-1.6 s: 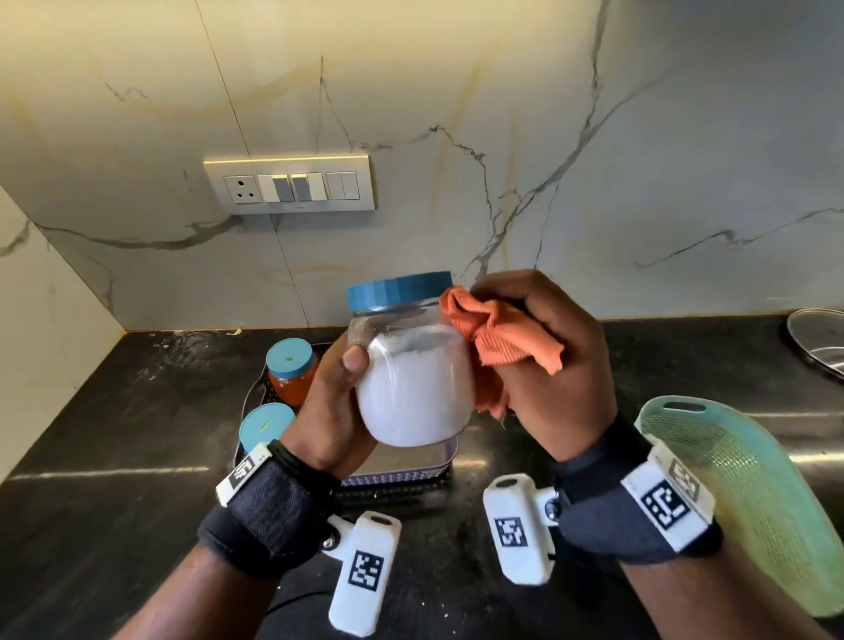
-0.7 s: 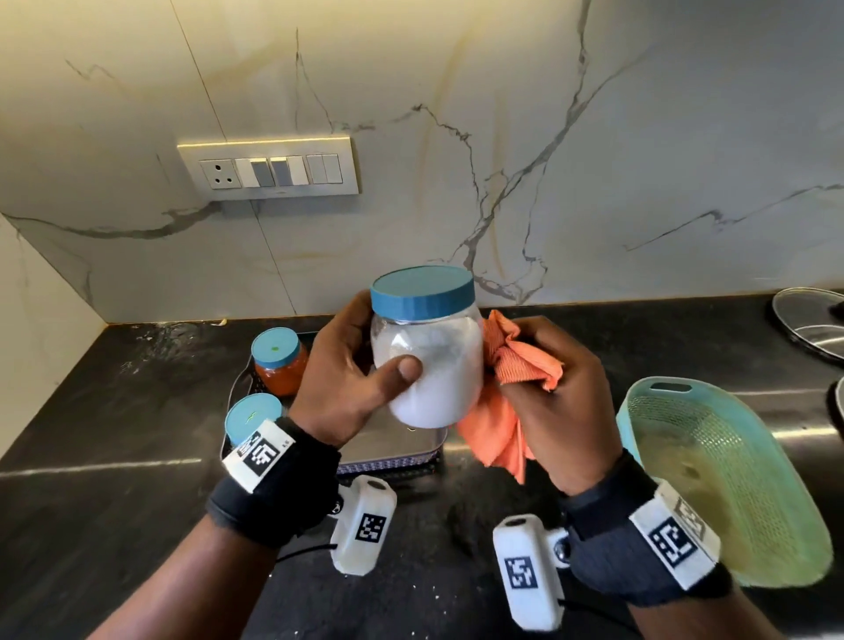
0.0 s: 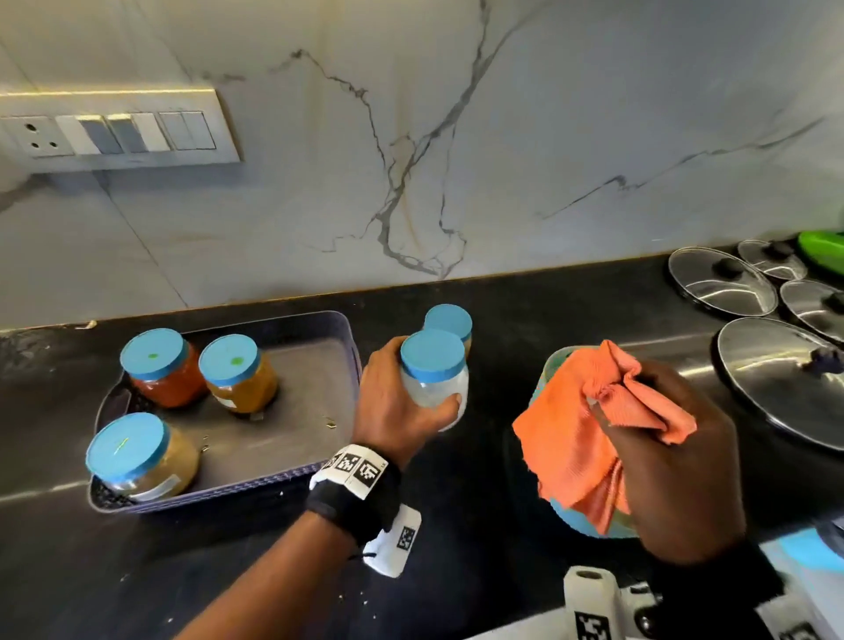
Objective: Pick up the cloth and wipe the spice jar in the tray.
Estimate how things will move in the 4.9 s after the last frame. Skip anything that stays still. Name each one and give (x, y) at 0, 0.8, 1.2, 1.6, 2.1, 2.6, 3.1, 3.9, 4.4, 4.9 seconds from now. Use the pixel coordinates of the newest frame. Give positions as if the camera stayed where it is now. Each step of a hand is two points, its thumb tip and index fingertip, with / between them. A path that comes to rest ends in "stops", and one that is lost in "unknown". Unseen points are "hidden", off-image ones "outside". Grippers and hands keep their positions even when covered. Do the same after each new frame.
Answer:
blue-lidded jar of white powder: (434, 376) (468, 377) (449, 373) stops
orange cloth: (591, 429) (631, 426) (519, 420) (371, 433) (382, 407) (396, 383) (329, 349) (305, 448) (326, 412) (295, 380)
blue-lidded jar of yellow-orange powder: (239, 375) (239, 375) (239, 375) (239, 375) (236, 365) (247, 339) (236, 365) (274, 411) (284, 424) (299, 415)
left hand: (458, 401)/(419, 344) (494, 406)/(429, 358) (368, 408)/(366, 407) (239, 406)/(194, 387) (271, 381)/(204, 360) (275, 358)/(222, 327) (275, 402)/(207, 339) (310, 466)/(255, 365) (315, 468)/(269, 367) (327, 450)/(279, 345)
right hand: (588, 396)/(593, 375) (623, 399)/(632, 370) (514, 392)/(514, 379) (369, 405)/(357, 392) (383, 375)/(377, 354) (397, 357)/(393, 329) (319, 351)/(311, 323) (302, 461)/(278, 429) (326, 412)/(312, 382) (299, 383)/(284, 346)

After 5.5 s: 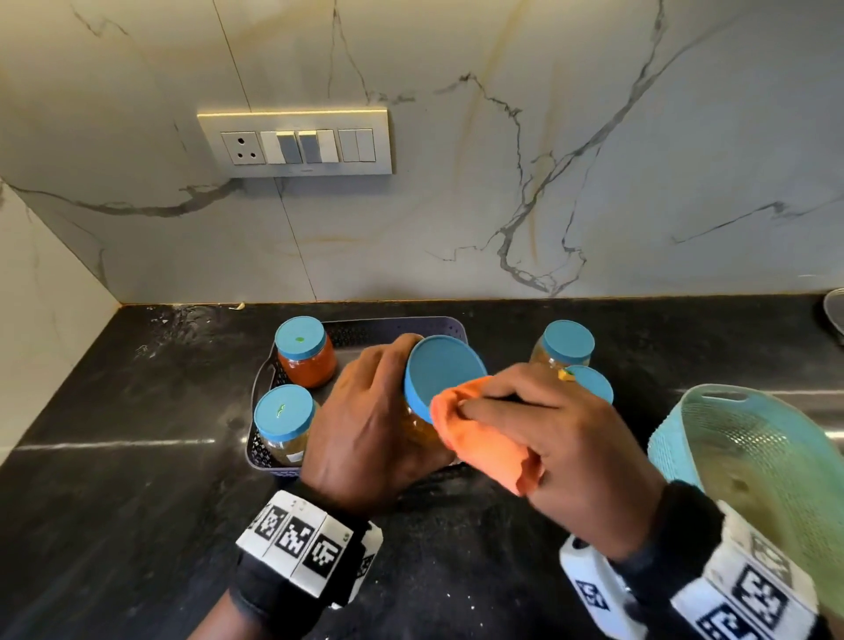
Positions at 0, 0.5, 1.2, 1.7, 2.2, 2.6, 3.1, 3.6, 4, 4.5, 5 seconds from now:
orange cloth: (481, 437) (507, 396) (510, 421) (497, 417) (482, 415) (503, 424) (502, 408) (492, 405) (492, 344) (478, 417) (491, 422)
blue-lidded jar of yellow-orange powder: (439, 385) (453, 404) (434, 393) (406, 376) (398, 361) (418, 366) (415, 362) (396, 353) (418, 374) (400, 348) (401, 363)
left hand: (465, 444)/(422, 343) (480, 453)/(442, 351) (468, 449)/(422, 344) (442, 390)/(400, 321) (424, 358)/(391, 312) (451, 369)/(409, 309) (435, 365)/(400, 299) (400, 365)/(387, 310) (399, 372)/(390, 317) (422, 353)/(387, 288) (400, 364)/(369, 292)
right hand: (483, 442)/(462, 398) (514, 392)/(489, 361) (504, 418)/(478, 396) (475, 413)/(469, 389) (458, 437)/(457, 385) (483, 421)/(482, 391) (483, 407)/(477, 380) (474, 401)/(463, 379) (475, 341)/(464, 311) (453, 416)/(448, 378) (463, 424)/(464, 396)

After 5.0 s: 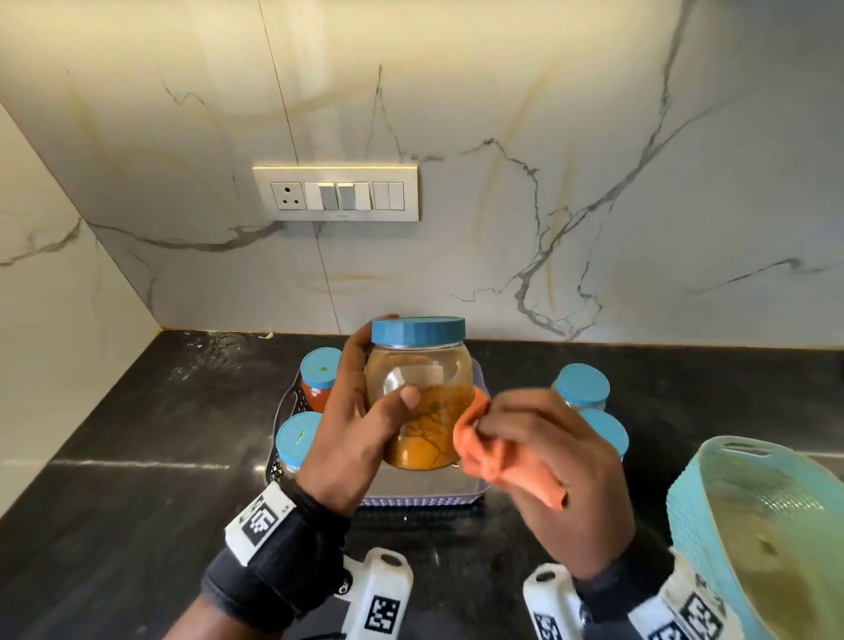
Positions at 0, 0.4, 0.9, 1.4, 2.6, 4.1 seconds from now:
orange cloth: (501, 454) (493, 440) (490, 405) (508, 384) (519, 445) (640, 529)
blue-lidded jar of yellow-orange powder: (419, 393) (422, 396) (426, 387) (428, 393) (432, 406) (531, 375)
left hand: (419, 393)/(393, 327) (442, 388)/(409, 328) (444, 383)/(411, 315) (442, 382)/(419, 325) (454, 406)/(422, 340) (540, 401)/(530, 325)
right hand: (475, 455)/(477, 427) (475, 443)/(472, 410) (466, 401)/(468, 364) (478, 387)/(482, 362) (493, 452)/(491, 427) (644, 497)/(641, 474)

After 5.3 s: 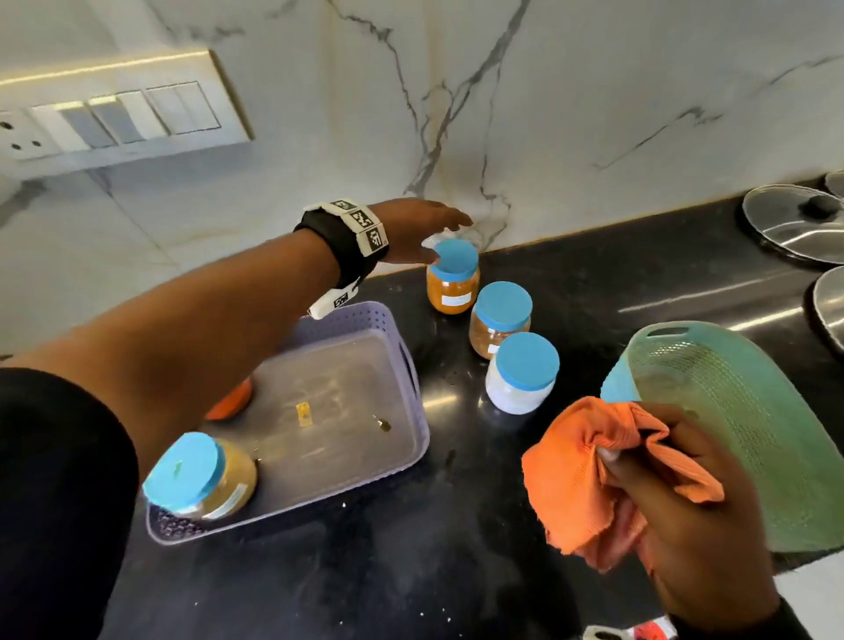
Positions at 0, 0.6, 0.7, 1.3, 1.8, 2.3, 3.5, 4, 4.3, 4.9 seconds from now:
orange cloth: (600, 475) (320, 494) (304, 500) (430, 452) (423, 439) (343, 353) (365, 474) (342, 445) (395, 443) (374, 468)
blue-lidded jar of coriander powder: (200, 478) (200, 478) (200, 478) (194, 479) (59, 454) (122, 486) (291, 475) (333, 491) (328, 481) (284, 462)
left hand: (432, 261)/(465, 217) (88, 499)/(112, 432) (128, 551)/(108, 456) (221, 522)/(183, 429) (116, 479)/(41, 395) (176, 531)/(116, 425) (337, 521)/(266, 404) (372, 528)/(314, 395) (373, 528)/(313, 396) (316, 482)/(248, 384)
right hand: (594, 446)/(606, 420) (315, 457)/(297, 445) (299, 461)/(279, 454) (425, 418)/(433, 382) (422, 403)/(428, 370) (341, 332)/(337, 293) (380, 484)/(333, 461) (353, 451)/(315, 418) (403, 453)/(362, 426) (363, 482)/(347, 450)

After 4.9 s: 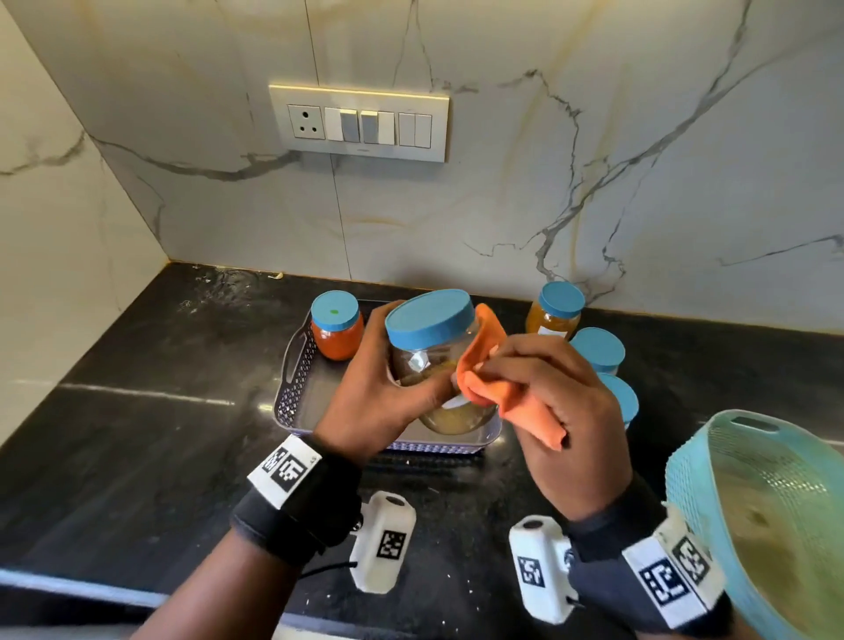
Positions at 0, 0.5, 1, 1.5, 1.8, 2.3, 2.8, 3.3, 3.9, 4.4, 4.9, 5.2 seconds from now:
orange cloth: (501, 387) (498, 411) (502, 406) (495, 366) (476, 414) (493, 397) (505, 345) (510, 343) (469, 390) (457, 410) (461, 385) (464, 370)
blue-lidded jar of coriander powder: (440, 362) (437, 351) (440, 353) (453, 367) (432, 356) (428, 350) (446, 362) (435, 354) (427, 348) (404, 346) (396, 338) (417, 335)
left hand: (462, 378)/(422, 310) (451, 354)/(424, 299) (447, 356)/(428, 298) (461, 377)/(427, 288) (438, 362)/(408, 292) (439, 358)/(411, 286) (457, 350)/(427, 299) (423, 346)/(422, 286) (446, 339)/(428, 308) (412, 334)/(394, 292) (395, 327)/(390, 278) (401, 310)/(409, 286)
right hand: (490, 394)/(487, 368) (481, 419)/(482, 391) (484, 417)/(482, 391) (480, 365)/(477, 332) (463, 426)/(457, 397) (479, 396)/(475, 377) (490, 343)/(485, 314) (489, 338)/(485, 317) (452, 392)/(446, 364) (447, 422)/(440, 396) (450, 390)/(446, 367) (444, 376)/(445, 341)

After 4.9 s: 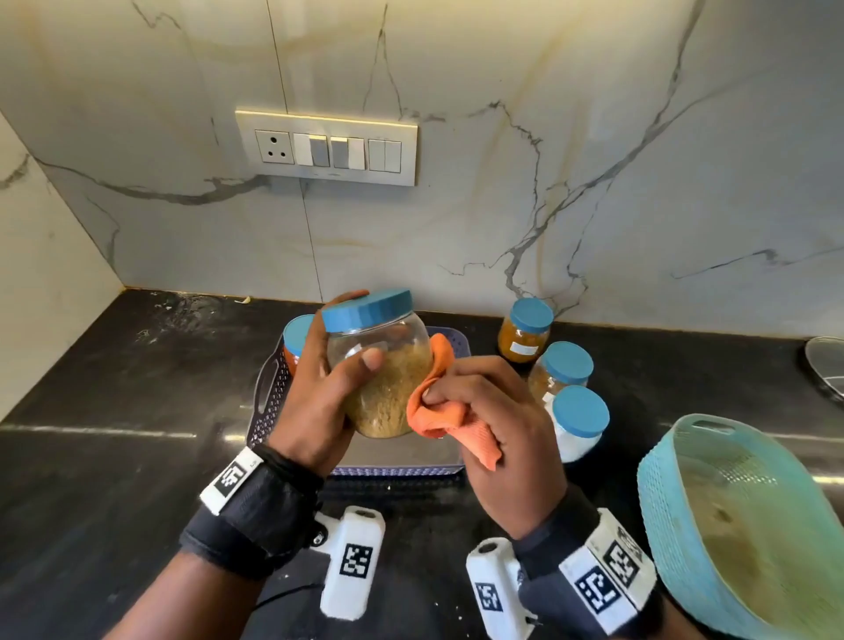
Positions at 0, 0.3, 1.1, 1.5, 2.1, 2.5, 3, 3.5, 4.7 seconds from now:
orange cloth: (446, 409) (449, 395) (357, 408) (346, 368) (381, 311) (358, 343) (350, 348) (355, 372) (594, 458)
blue-lidded jar of coriander powder: (378, 364) (399, 361) (321, 339) (298, 317) (332, 330) (315, 305) (326, 330) (303, 312) (509, 408)
left hand: (379, 355)/(369, 304) (383, 338)/(388, 311) (309, 305)/(326, 296) (261, 271)/(317, 282) (312, 290)/(337, 292) (282, 275)/(333, 278) (308, 299)/(332, 292) (264, 279)/(327, 285) (527, 389)/(494, 353)
right hand: (435, 415)/(431, 392) (430, 402)/(430, 367) (343, 423)/(338, 392) (345, 375)/(331, 348) (368, 314)/(359, 276) (346, 351)/(336, 321) (338, 355)/(331, 323) (344, 378)/(337, 352) (594, 432)/(593, 410)

